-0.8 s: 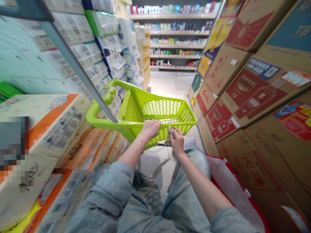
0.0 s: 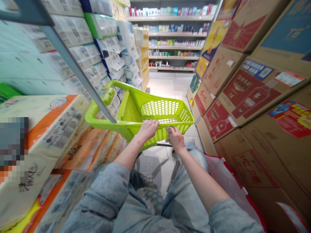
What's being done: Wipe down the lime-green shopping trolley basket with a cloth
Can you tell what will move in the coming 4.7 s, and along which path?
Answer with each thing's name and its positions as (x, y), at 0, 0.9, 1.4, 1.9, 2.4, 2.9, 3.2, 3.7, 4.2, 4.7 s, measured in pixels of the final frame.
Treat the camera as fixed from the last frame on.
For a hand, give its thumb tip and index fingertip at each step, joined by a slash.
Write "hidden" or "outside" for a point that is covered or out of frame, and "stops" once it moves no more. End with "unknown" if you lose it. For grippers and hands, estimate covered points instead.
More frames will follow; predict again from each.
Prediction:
greyish cleaning cloth: (170, 133) (165, 136) (166, 137) (162, 136) (162, 134) (160, 136) (154, 139) (161, 135) (153, 136) (143, 146)
left hand: (155, 127)/(158, 125) (150, 124)/(144, 125) (151, 123)/(145, 124) stops
right hand: (171, 133)/(168, 129) (168, 132)/(166, 128) (169, 132)/(167, 129) (165, 132)/(163, 129) (165, 130)/(163, 125) (163, 132)/(161, 126) (156, 135)/(153, 130) (164, 131)/(162, 128) (157, 128)/(157, 128) (145, 140)/(142, 139)

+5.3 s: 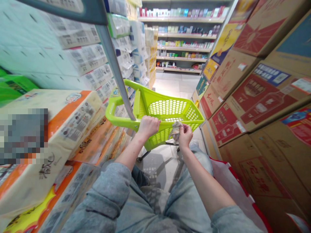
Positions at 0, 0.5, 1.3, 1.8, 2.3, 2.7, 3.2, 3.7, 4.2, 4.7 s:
greyish cleaning cloth: (175, 131) (165, 130) (168, 121) (164, 130) (155, 135) (162, 128) (151, 135) (155, 128) (166, 129) (154, 135)
left hand: (160, 121)/(155, 124) (160, 122)/(155, 124) (161, 122)/(156, 124) (160, 124)/(154, 124) (157, 123)/(151, 124) (148, 122)/(143, 121) (147, 121)/(143, 121) (148, 121)/(144, 121) (150, 121)/(145, 121) (151, 120)/(147, 122)
right hand: (181, 126)/(181, 125) (168, 125)/(167, 126) (168, 121)/(167, 120) (164, 131)/(161, 128) (151, 140)/(146, 137) (161, 133)/(157, 130) (150, 139)/(145, 137) (154, 133)/(149, 129) (167, 130)/(162, 127) (155, 136)/(149, 135)

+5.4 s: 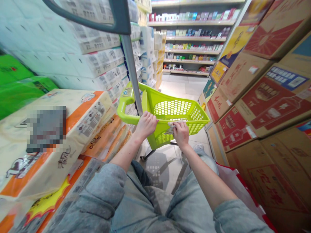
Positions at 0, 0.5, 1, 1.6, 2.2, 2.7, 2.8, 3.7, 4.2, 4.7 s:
lime-green shopping trolley: (166, 115) (166, 115) (167, 115) (168, 115) (170, 116) (171, 115) stops
greyish cleaning cloth: (171, 128) (163, 125) (185, 125) (170, 125) (179, 126) (179, 124) (173, 124) (172, 126) (175, 125) (169, 126)
left hand: (158, 120)/(154, 122) (159, 121)/(155, 123) (161, 121)/(157, 123) (161, 121)/(158, 123) (149, 125)/(153, 122) (151, 121)/(146, 119) (151, 122)/(146, 119) (161, 123)/(152, 120) stops
right hand: (174, 127)/(172, 124) (166, 123)/(164, 121) (185, 122)/(184, 121) (172, 123)/(169, 120) (181, 125)/(178, 121) (179, 122)/(177, 118) (174, 122)/(172, 118) (174, 126)/(171, 122) (175, 123)/(172, 119) (172, 124)/(169, 119)

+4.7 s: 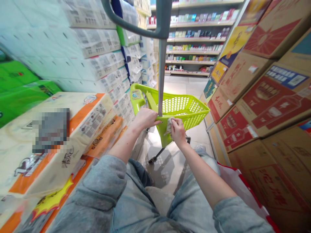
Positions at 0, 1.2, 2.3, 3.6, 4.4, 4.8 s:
greyish cleaning cloth: (169, 126) (165, 131) (161, 135) (163, 120) (159, 122) (155, 122)
left hand: (162, 122)/(153, 118) (163, 119)/(154, 117) (164, 118)/(154, 117) (157, 112)/(155, 110) (147, 105)/(150, 104) (145, 107)/(149, 110)
right hand: (172, 124)/(170, 120) (165, 128)/(166, 124) (161, 130)/(167, 129) (166, 113)/(162, 116) (161, 109)/(156, 113) (158, 113)/(156, 110)

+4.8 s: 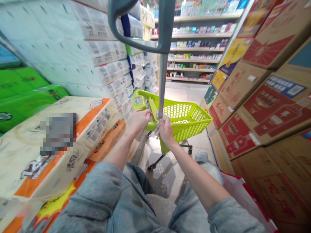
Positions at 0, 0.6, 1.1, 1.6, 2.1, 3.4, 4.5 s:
greyish cleaning cloth: (158, 127) (165, 96) (178, 62) (170, 103) (168, 122) (171, 82) (165, 120)
left hand: (149, 113)/(152, 116) (149, 113)/(154, 114) (155, 113)/(159, 114) (156, 113)/(160, 113) (155, 113)/(159, 113) (154, 113)/(158, 114) (153, 114)/(157, 115)
right hand: (162, 118)/(160, 116) (157, 89)/(163, 83) (172, 54)/(174, 52) (166, 101)/(170, 98) (162, 116)/(165, 116) (165, 78)/(172, 75) (159, 111)/(161, 113)

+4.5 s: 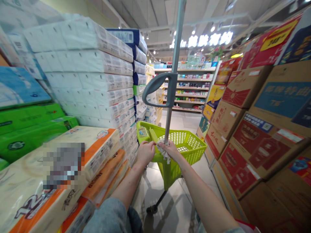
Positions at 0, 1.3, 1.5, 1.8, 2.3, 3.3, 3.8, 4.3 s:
lime-green shopping trolley: (172, 150) (170, 148) (171, 147) (172, 147) (174, 147) (171, 146) (169, 146) (166, 146)
greyish cleaning cloth: (164, 151) (164, 146) (164, 151) (166, 153) (169, 152) (174, 158) (172, 164) hidden
left hand: (153, 145)/(156, 146) (153, 144)/(157, 146) (154, 144)/(158, 146) (155, 145)/(159, 146) (161, 147)/(164, 147) (159, 143)/(158, 154) (160, 144)/(161, 155) (165, 146)/(165, 156)
right hand: (159, 143)/(160, 145) (160, 140)/(164, 140) (161, 146)/(164, 145) (168, 150)/(167, 148) (180, 141)/(172, 149) (174, 163)/(176, 156) (171, 168)/(173, 160) unknown

